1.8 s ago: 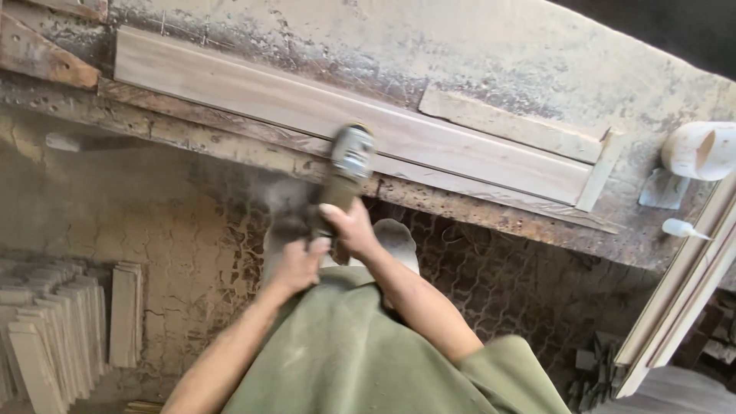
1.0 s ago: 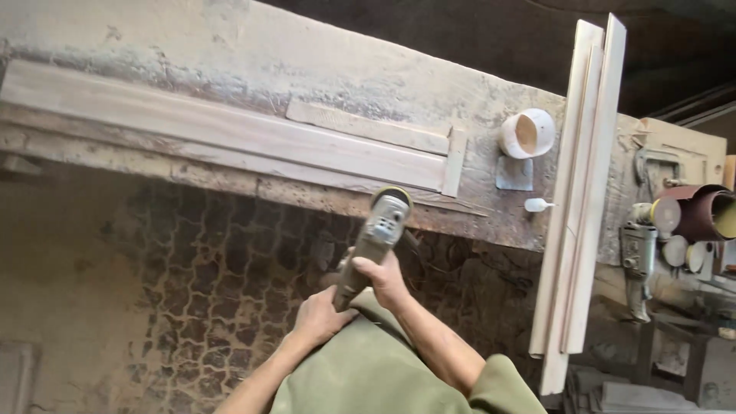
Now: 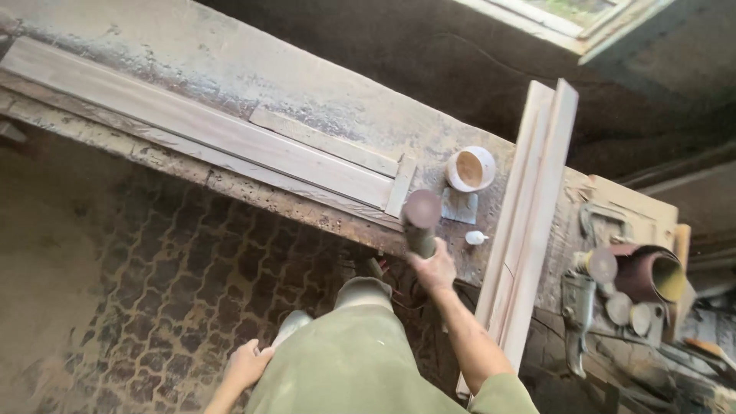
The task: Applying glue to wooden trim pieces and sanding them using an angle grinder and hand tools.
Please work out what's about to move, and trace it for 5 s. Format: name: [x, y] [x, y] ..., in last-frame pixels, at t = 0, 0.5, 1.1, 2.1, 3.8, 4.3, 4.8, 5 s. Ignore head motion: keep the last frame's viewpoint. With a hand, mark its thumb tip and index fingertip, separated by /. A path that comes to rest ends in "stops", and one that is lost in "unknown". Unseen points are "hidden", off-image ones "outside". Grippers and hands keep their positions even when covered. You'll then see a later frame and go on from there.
pale wooden trim plank: [207, 127] [207, 127] [135, 183] outside hidden hidden hidden hidden
left hand: [270, 351]/[254, 344] [242, 348]/[228, 343] [194, 376]/[200, 387] outside/[8, 215] unknown
right hand: [409, 254]/[427, 243] [386, 260]/[400, 241] [190, 219]/[198, 198] [84, 175]/[113, 176] [145, 306]/[143, 313] [266, 318]/[264, 318] unknown

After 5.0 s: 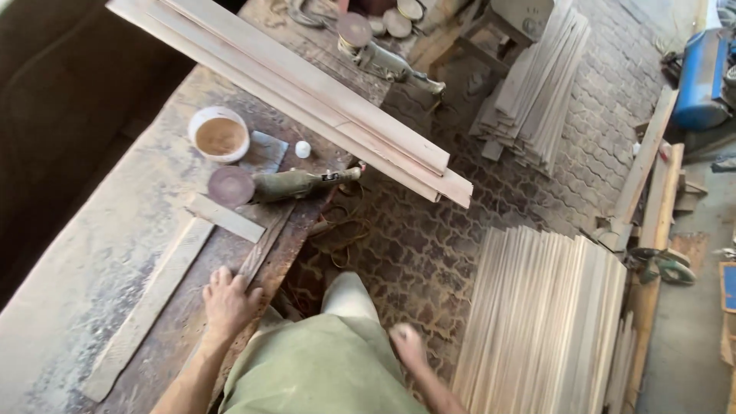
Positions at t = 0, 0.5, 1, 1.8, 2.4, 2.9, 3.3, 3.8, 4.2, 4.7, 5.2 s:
angle grinder with sanding disc: [276, 185] [276, 185] [276, 185] [276, 185] [276, 185] [276, 185] [276, 185] [276, 185] [277, 238] outside outside
pale wooden trim plank: [311, 80] [318, 80] [341, 80] [248, 389] outside outside outside outside outside stops
left hand: [260, 293]/[244, 281] [277, 305]/[263, 311] [307, 343]/[309, 361] [237, 395]/[248, 383] outside outside outside outside [305, 410]/[296, 412] outside outside
right hand: [394, 335]/[397, 336] [405, 155]/[415, 130] [410, 129]/[430, 141] [326, 300]/[343, 270] [234, 347]/[228, 338] [270, 343]/[247, 314] [267, 336]/[247, 315] [298, 281]/[288, 263] [287, 263]/[278, 229] outside/[183, 379] outside

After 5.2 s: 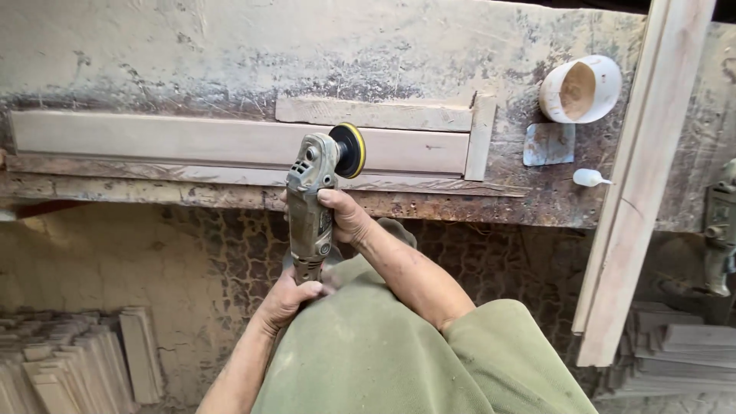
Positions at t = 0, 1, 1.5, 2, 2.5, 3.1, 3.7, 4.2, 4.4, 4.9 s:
angle grinder with sanding disc: [313, 201] [438, 175] [435, 169] [447, 192] [460, 201] [368, 198] [425, 179] [234, 189] [263, 180] [428, 182]
left hand: [325, 285]/[326, 271] [418, 230]/[407, 241] [419, 224]/[408, 238] [428, 246]/[416, 258] [444, 250]/[424, 260] [364, 256]/[364, 271] [398, 232]/[386, 239] [240, 241]/[260, 266] [265, 237]/[272, 262] [394, 224]/[382, 232]
right hand: [315, 196]/[298, 180] [415, 189]/[422, 176] [418, 182]/[424, 169] [422, 204]/[430, 192] [445, 210]/[448, 201] [351, 221]/[364, 207] [401, 197]/[405, 185] [216, 214]/[237, 200] [241, 206]/[259, 191] [418, 189]/[417, 181]

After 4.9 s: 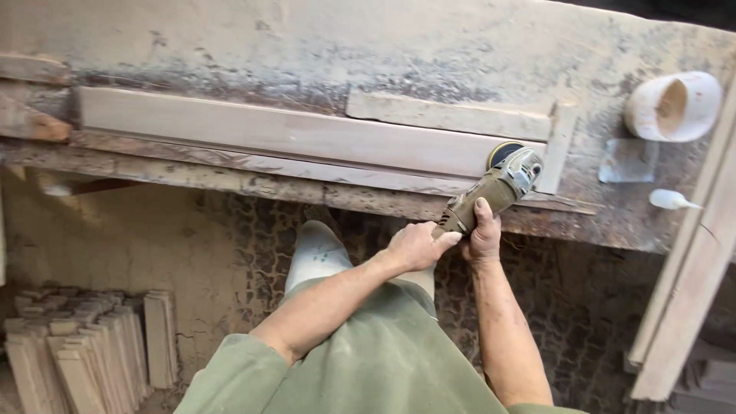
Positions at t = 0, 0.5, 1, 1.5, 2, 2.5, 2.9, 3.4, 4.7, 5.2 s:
angle grinder with sanding disc: [489, 193] [255, 155] [75, 154] [297, 156] [498, 200] [195, 166] [55, 173] [281, 187] [67, 201] [291, 213]
left hand: [458, 236]/[436, 242] [237, 211]/[242, 229] [85, 208]/[109, 236] [273, 220]/[273, 231] [447, 243]/[425, 238] [179, 230]/[193, 240] [80, 233]/[109, 246] [258, 241]/[251, 258] [92, 260]/[124, 273] [250, 275]/[252, 281]
right hand: [477, 199]/[475, 190] [237, 176]/[244, 169] [59, 179]/[80, 170] [268, 175]/[286, 163] [497, 202]/[492, 189] [186, 191]/[199, 177] [30, 204]/[63, 191] [256, 200]/[272, 188] [37, 234]/[64, 221] [273, 229]/[284, 223]

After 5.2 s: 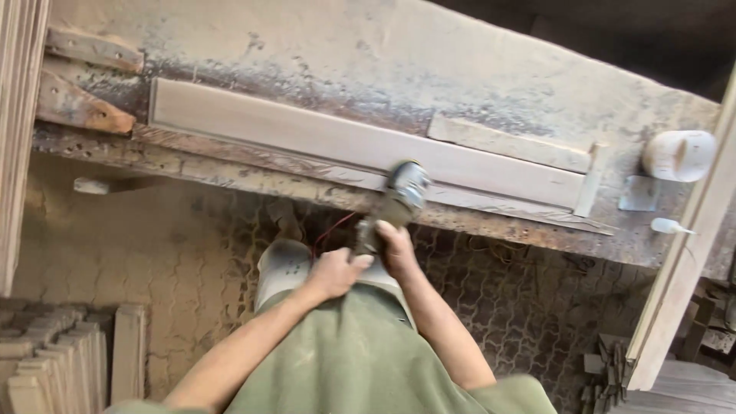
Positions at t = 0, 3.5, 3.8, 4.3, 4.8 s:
angle grinder with sanding disc: [393, 207] [430, 251] [432, 261] [483, 263] [591, 195]
left hand: [370, 261]/[349, 271] [165, 52]/[120, 48] [279, 133]/[243, 126] [309, 151]/[264, 142] [373, 220]/[338, 220]
right hand: [374, 221]/[374, 217] [395, 273]/[420, 254] [415, 288]/[429, 269] [476, 282]/[492, 273] [577, 212]/[607, 208]

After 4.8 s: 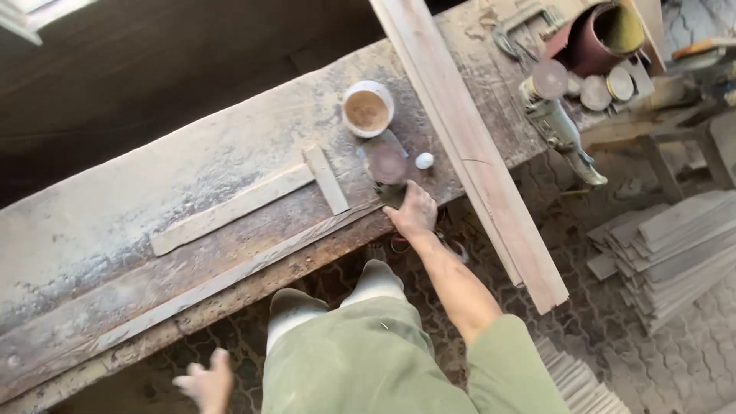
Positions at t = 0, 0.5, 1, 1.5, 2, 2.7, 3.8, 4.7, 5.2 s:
angle grinder with sanding disc: [391, 184] [403, 207] stops
pinkish wooden trim plank: [474, 155] [483, 140] [486, 170] [219, 279] [80, 316] [59, 285] [173, 263] [131, 255] [131, 255]
small white glue bottle: [424, 161] [424, 161] [424, 161] [424, 161] [424, 161] [424, 161] [424, 161] [360, 259] [315, 246]
left hand: [220, 350]/[196, 370] [277, 342]/[256, 351] [295, 292]/[290, 299] [260, 273]/[269, 263] [153, 313]/[156, 311] [154, 295]/[138, 285] [211, 268]/[195, 285] [347, 256]/[333, 251] [302, 240]/[305, 252]
right hand: [385, 211]/[408, 186] [475, 225]/[516, 195] [498, 254]/[499, 220] [386, 328]/[374, 320] [244, 310]/[228, 278] [300, 236]/[305, 206] [377, 243]/[374, 244] [344, 202]/[341, 192] [375, 126]/[375, 128]

